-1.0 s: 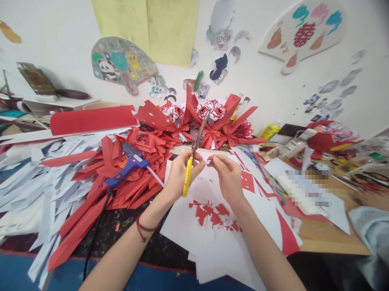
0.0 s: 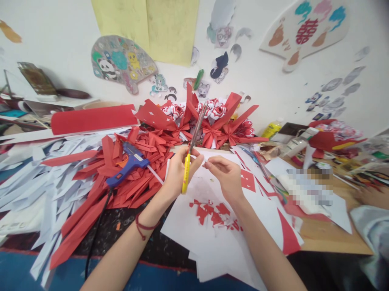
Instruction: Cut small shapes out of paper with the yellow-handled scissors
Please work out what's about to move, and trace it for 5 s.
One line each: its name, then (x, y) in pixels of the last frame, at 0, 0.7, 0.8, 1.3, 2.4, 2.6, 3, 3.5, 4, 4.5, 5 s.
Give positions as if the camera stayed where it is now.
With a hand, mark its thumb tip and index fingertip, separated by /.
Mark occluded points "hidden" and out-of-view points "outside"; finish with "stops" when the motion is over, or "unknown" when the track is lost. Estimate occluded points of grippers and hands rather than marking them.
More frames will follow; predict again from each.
yellow-handled scissors: (190, 151) (196, 161) (197, 162) (197, 162) (203, 162) (205, 161) (205, 162) (205, 163) (199, 158) (195, 158) (195, 162)
small red-and-white paper piece: (205, 164) (217, 148) (217, 148) (217, 149) (219, 147) (219, 147) (219, 148) (219, 151) (225, 147) (251, 173) (244, 176)
left hand: (203, 157)/(198, 157) (204, 170)/(193, 163) (203, 170)/(193, 163) (204, 170)/(193, 163) (207, 169)/(197, 168) (209, 169)/(198, 168) (210, 170)/(198, 170) (211, 171)/(198, 172) (204, 164)/(194, 165) (197, 161)/(188, 152) (190, 160)/(190, 153)
right hand: (208, 164)/(209, 163) (220, 157)/(222, 153) (219, 158)/(220, 154) (218, 159)/(218, 155) (219, 157)/(219, 155) (220, 156)/(220, 154) (220, 156)/(221, 155) (220, 157)/(221, 156) (228, 150)/(227, 149) (257, 175)/(253, 175) (248, 179)/(245, 181)

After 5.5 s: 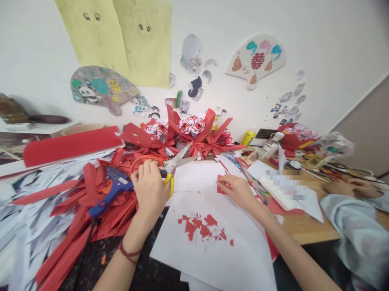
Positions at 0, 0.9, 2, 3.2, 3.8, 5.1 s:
yellow-handled scissors: (168, 169) (166, 169) (177, 175) (184, 182) (183, 182) (186, 179)
small red-and-white paper piece: hidden (189, 175) (201, 178) (198, 181) (198, 183) (198, 184)
left hand: (170, 171)/(161, 165) (169, 171)/(164, 173) (180, 178)/(173, 173) (189, 186)/(181, 184) (190, 186)/(181, 186) (194, 183)/(187, 190)
right hand: (220, 183)/(217, 184) (189, 178)/(190, 175) (204, 175)/(203, 173) (201, 179)/(198, 176) (200, 180)/(198, 179) (200, 179)/(196, 181)

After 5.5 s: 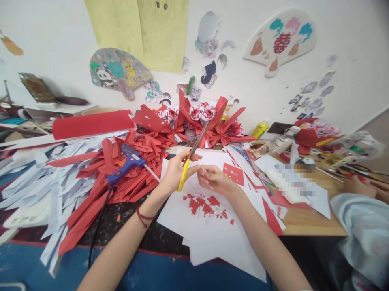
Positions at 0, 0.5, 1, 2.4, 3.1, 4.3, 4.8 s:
yellow-handled scissors: (190, 157) (185, 153) (187, 157) (190, 162) (191, 162) (200, 165) (185, 152)
small red-and-white paper piece: (200, 169) (199, 166) (209, 159) (209, 156) (210, 155) (209, 153) (201, 159)
left hand: (201, 166)/(197, 161) (198, 164)/(193, 161) (196, 164)/(187, 158) (193, 169)/(185, 167) (196, 169)/(187, 169) (207, 170)/(197, 174) (199, 158)/(195, 160)
right hand: (203, 172)/(204, 177) (204, 165)/(200, 166) (214, 157)/(215, 157) (214, 160)/(216, 160) (214, 159)/(216, 160) (214, 158)/(215, 158) (204, 164)/(204, 163)

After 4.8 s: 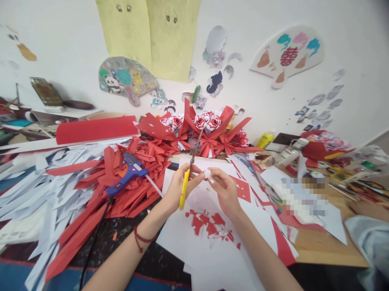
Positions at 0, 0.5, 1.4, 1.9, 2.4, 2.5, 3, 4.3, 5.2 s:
yellow-handled scissors: (190, 166) (193, 171) (203, 180) (203, 179) (203, 180) (203, 180) (203, 181) (205, 181) (193, 168)
small red-and-white paper piece: (207, 174) (202, 180) (219, 176) (218, 177) (218, 177) (218, 177) (221, 177) (219, 175) (211, 182)
left hand: (205, 174)/(200, 174) (204, 178)/(199, 175) (210, 188)/(200, 184) (209, 187)/(200, 185) (210, 187)/(198, 186) (210, 188)/(198, 186) (210, 189)/(199, 186) (211, 189)/(200, 188) (206, 178)/(200, 180)
right hand: (210, 179)/(210, 178) (204, 182)/(204, 184) (222, 173)/(220, 177) (219, 175)/(218, 178) (219, 175)/(219, 178) (220, 175)/(219, 176) (224, 174)/(223, 174) (222, 174)/(222, 175) (213, 177)/(212, 179)

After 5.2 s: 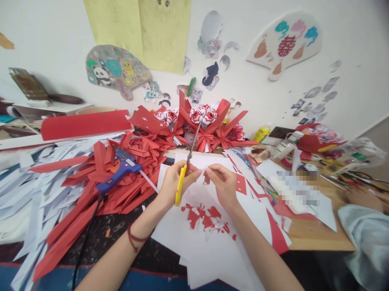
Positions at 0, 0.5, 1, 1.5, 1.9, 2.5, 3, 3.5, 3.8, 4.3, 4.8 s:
yellow-handled scissors: (187, 162) (187, 162) (186, 162) (194, 173) stops
small red-and-white paper piece: (206, 175) (206, 175) (211, 174) (214, 164) stops
left hand: (201, 172)/(195, 174) (201, 173)/(194, 173) (195, 170)/(187, 169) (201, 182)/(191, 174) (202, 181)/(191, 173) (201, 181)/(191, 174) (201, 181)/(192, 173) stops
right hand: (208, 170)/(206, 172) (208, 171)/(206, 171) (212, 169)/(212, 168) (215, 166)/(217, 164) stops

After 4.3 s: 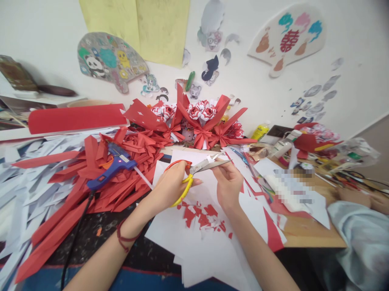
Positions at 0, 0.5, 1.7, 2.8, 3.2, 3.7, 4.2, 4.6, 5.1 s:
yellow-handled scissors: (193, 171) (193, 171) (195, 172) (196, 173) (182, 160) (180, 159) (183, 162) (183, 163) (167, 156)
small red-and-white paper piece: (211, 160) (212, 159) (212, 158) (212, 162) (206, 165) (212, 168) (232, 176) (233, 175) hidden
left hand: (199, 178)/(190, 172) (200, 179)/(191, 173) (198, 180)/(190, 180) (200, 180)/(191, 181) (192, 164)/(185, 175) (183, 162)/(175, 173) (185, 166)/(176, 173) (183, 166)/(175, 171) (171, 155)/(166, 168)
right hand: (213, 166)/(215, 162) (214, 166)/(215, 164) (213, 165)/(215, 163) (214, 164)/(214, 164) (210, 166)/(209, 164) (214, 169)/(213, 170) (238, 179)/(235, 180) (238, 182)/(238, 181) (201, 169)/(200, 166)

